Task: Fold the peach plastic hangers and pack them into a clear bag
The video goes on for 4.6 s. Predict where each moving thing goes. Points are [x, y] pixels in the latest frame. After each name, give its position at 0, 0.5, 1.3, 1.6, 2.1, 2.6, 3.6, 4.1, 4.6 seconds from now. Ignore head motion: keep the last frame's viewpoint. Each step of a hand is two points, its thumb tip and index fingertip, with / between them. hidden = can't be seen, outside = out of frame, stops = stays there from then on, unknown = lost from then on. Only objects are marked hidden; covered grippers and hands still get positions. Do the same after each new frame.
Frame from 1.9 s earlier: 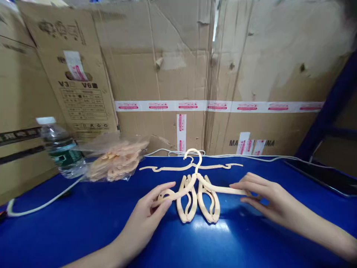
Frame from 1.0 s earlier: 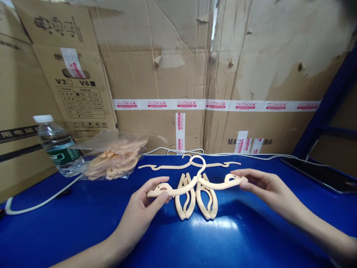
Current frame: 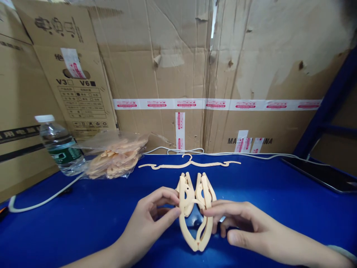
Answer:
peach folding hanger: [196, 214] [199, 199] [204, 209] [209, 202] [227, 195] [224, 195] [219, 192] stops
left hand: [183, 207]/[179, 206] [187, 224]/[193, 197] [190, 256]/[192, 196] [190, 259]/[192, 195] [188, 258]/[198, 210] [188, 266]/[202, 223] [192, 259]/[198, 211] [173, 200]/[169, 209] [174, 197]/[170, 203]
right hand: [229, 238]/[208, 215] [231, 236]/[209, 205] [230, 231]/[212, 215] [228, 213]/[212, 198] [239, 224]/[222, 189] [232, 213]/[215, 190] [226, 211]/[214, 191] [229, 193]/[220, 186] [232, 183]/[238, 186]

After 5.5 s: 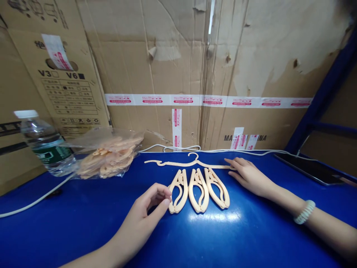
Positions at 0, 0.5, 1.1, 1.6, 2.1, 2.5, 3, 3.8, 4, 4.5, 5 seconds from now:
peach folding hanger: [196, 162] [197, 162] [212, 139] [203, 149] [192, 168] [191, 170] [193, 172] [190, 166] [193, 169] [198, 183] [201, 211]
left hand: [173, 196]/[171, 201] [170, 195]/[170, 197] [161, 185]/[154, 169] [159, 181]/[138, 157] [168, 193]/[163, 169] [168, 189]/[169, 180] [167, 187]/[167, 186] [165, 183]/[165, 186] [166, 185]/[166, 188] [167, 188]/[165, 183] [177, 195]/[170, 178]
right hand: [229, 170]/[223, 160] [230, 169]/[228, 172] [248, 162]/[248, 162] [239, 175]/[242, 177] [236, 180]/[238, 183] [242, 177]/[229, 180] [235, 185]/[222, 183] [236, 184]/[227, 168] [236, 178]/[235, 161] [235, 173]/[226, 177] [227, 184]/[222, 164]

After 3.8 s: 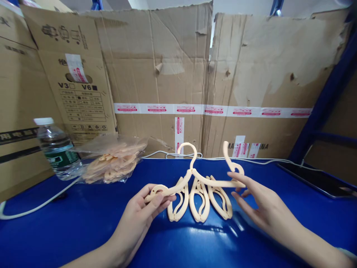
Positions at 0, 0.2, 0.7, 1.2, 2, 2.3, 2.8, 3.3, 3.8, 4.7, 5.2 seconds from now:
peach folding hanger: [219, 199] [219, 199] [219, 199] [219, 199] [219, 199] [219, 199] [219, 199] [219, 199] [227, 202] [204, 168] [204, 171]
peach folding hanger: [192, 173] [195, 177] [200, 191] [201, 219] [200, 218] [201, 212] [223, 197] [237, 194] [239, 194] [217, 168] [218, 170]
peach folding hanger: [199, 200] [199, 200] [199, 200] [199, 200] [199, 200] [199, 200] [199, 200] [199, 200] [202, 201] [190, 168] [189, 170]
peach folding hanger: [178, 200] [178, 200] [178, 200] [178, 200] [178, 200] [178, 200] [178, 200] [178, 200] [182, 197] [176, 167] [174, 169]
left hand: [168, 189]/[168, 192] [169, 192]/[169, 195] [170, 194]/[167, 190] [179, 202]/[172, 185] [189, 228]/[194, 215] [191, 235]/[196, 205] [185, 240]/[182, 190] [179, 218]/[182, 190] [203, 253]/[205, 207] [204, 195]/[197, 169] [190, 209]/[197, 186]
right hand: [237, 193]/[228, 177] [237, 187]/[236, 170] [236, 182]/[228, 186] [228, 192]/[223, 172] [225, 247]/[204, 211] [228, 243]/[207, 208] [236, 203]/[218, 186] [240, 208]/[226, 184] [231, 243]/[214, 196] [197, 189]/[196, 168] [206, 200]/[198, 183]

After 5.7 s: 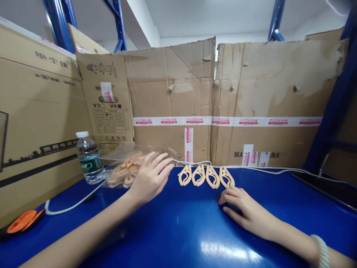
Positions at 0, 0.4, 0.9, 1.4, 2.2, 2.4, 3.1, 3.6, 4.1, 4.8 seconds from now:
peach folding hanger: [226, 177] [226, 177] [226, 177] [226, 177] [226, 177] [227, 178] [266, 201] outside [240, 247] [241, 231]
clear plastic bag: [126, 153] [132, 154] [226, 224] [223, 234] [222, 233] [222, 233] [222, 233] [222, 233] [217, 227] [212, 221]
left hand: [168, 170]/[175, 165] [149, 160]/[152, 155] [187, 237]/[205, 239] outside/[217, 250] [206, 267]/[224, 265] [205, 267]/[225, 265] [206, 266]/[224, 259] [203, 262]/[224, 251] [207, 262]/[225, 251] outside/[260, 247]
right hand: [225, 207]/[220, 208] [226, 207]/[220, 209] [244, 179]/[238, 178] [228, 218]/[217, 191] [237, 180]/[219, 169] [239, 181]/[220, 172] [282, 202]/[269, 198] outside outside [266, 259]/[246, 245]

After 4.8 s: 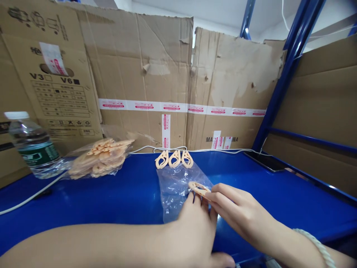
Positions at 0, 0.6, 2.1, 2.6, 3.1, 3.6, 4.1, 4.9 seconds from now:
peach folding hanger: [187, 159] [187, 159] hidden [208, 164] [242, 205] [201, 211] [197, 188] [196, 189]
clear plastic bag: [183, 192] [183, 198] [195, 204] [192, 209] [192, 212] [186, 213] [188, 212] [193, 213]
left hand: [236, 264]/[216, 202] [213, 241]/[219, 217] [198, 215]/[207, 212] [164, 239]/[181, 230] [167, 245]/[186, 221] [165, 247]/[184, 214] [166, 246]/[189, 217] [168, 242]/[182, 231]
right hand: [215, 205]/[205, 201] [200, 216]/[200, 215] unknown

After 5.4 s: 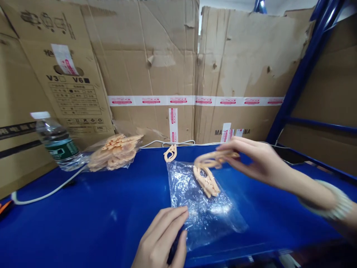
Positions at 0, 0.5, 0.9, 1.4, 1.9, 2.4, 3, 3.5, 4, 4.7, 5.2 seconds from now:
peach folding hanger: [206, 181] [206, 181] [206, 181] [206, 181] [206, 181] [206, 181] [206, 181] [206, 181] [206, 181] [206, 181] [210, 192]
peach folding hanger: [206, 184] [206, 184] [206, 184] [206, 184] [206, 184] [206, 184] [206, 184] [206, 184] [206, 184] [206, 184] [209, 195]
peach folding hanger: [215, 159] [198, 180] [187, 193] [182, 188] [182, 188] [182, 188] [182, 188] [182, 188] [182, 188] [182, 188] [184, 203]
peach folding hanger: [170, 153] [170, 153] [170, 153] [170, 153] [171, 157] [194, 156] [209, 210] [183, 186] [184, 188] [184, 188] [184, 200]
left hand: [180, 230]/[191, 215] [180, 229]/[190, 211] [179, 229]/[190, 210] [182, 230]/[191, 215] [179, 229]/[190, 215] [181, 229]/[190, 214] [180, 228]/[187, 206] [179, 229]/[188, 208] [187, 251]/[177, 216] [168, 231]/[169, 227] unknown

